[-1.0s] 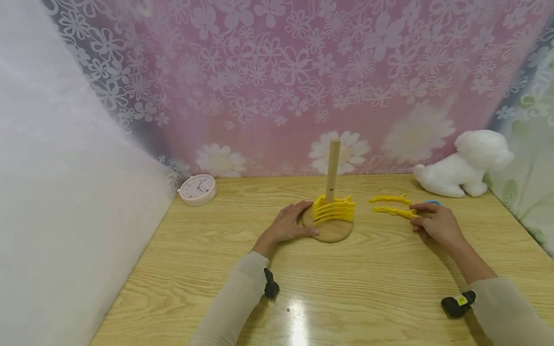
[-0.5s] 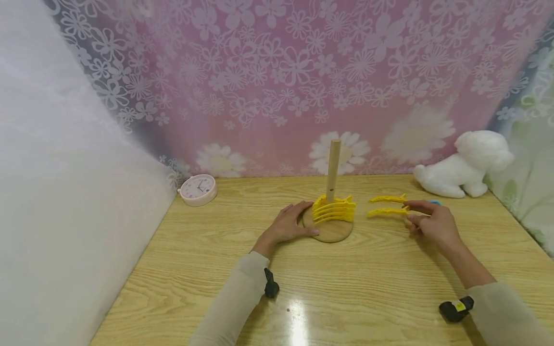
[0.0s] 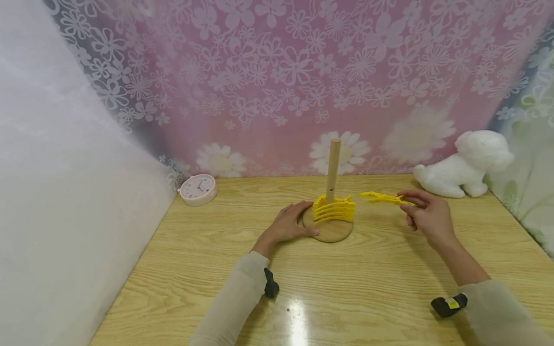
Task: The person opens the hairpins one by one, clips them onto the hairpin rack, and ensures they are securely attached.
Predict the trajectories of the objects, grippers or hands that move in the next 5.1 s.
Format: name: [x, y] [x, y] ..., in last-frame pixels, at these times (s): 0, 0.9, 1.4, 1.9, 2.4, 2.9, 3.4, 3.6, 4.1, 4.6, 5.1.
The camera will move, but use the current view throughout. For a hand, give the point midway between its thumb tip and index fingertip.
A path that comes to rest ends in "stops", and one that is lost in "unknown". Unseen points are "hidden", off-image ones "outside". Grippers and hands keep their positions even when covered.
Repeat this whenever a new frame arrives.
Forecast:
yellow hairpin: [383, 197] [350, 195] [337, 195] stops
right hand: [404, 199] [372, 192] [360, 190] [356, 191] [354, 193] [354, 194] [368, 191] [382, 191] [405, 195] [408, 196] [405, 201]

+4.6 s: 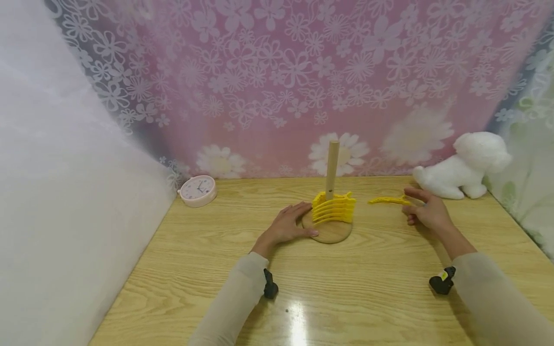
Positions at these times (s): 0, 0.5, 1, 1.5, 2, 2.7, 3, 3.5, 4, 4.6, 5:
yellow hairpin: [390, 199] [388, 203] [385, 205] [385, 203] [383, 192] [360, 185] [345, 186] [333, 189] stops
right hand: [407, 198] [404, 202] [403, 206] [405, 203] [403, 192] [385, 183] [370, 184] [356, 185] stops

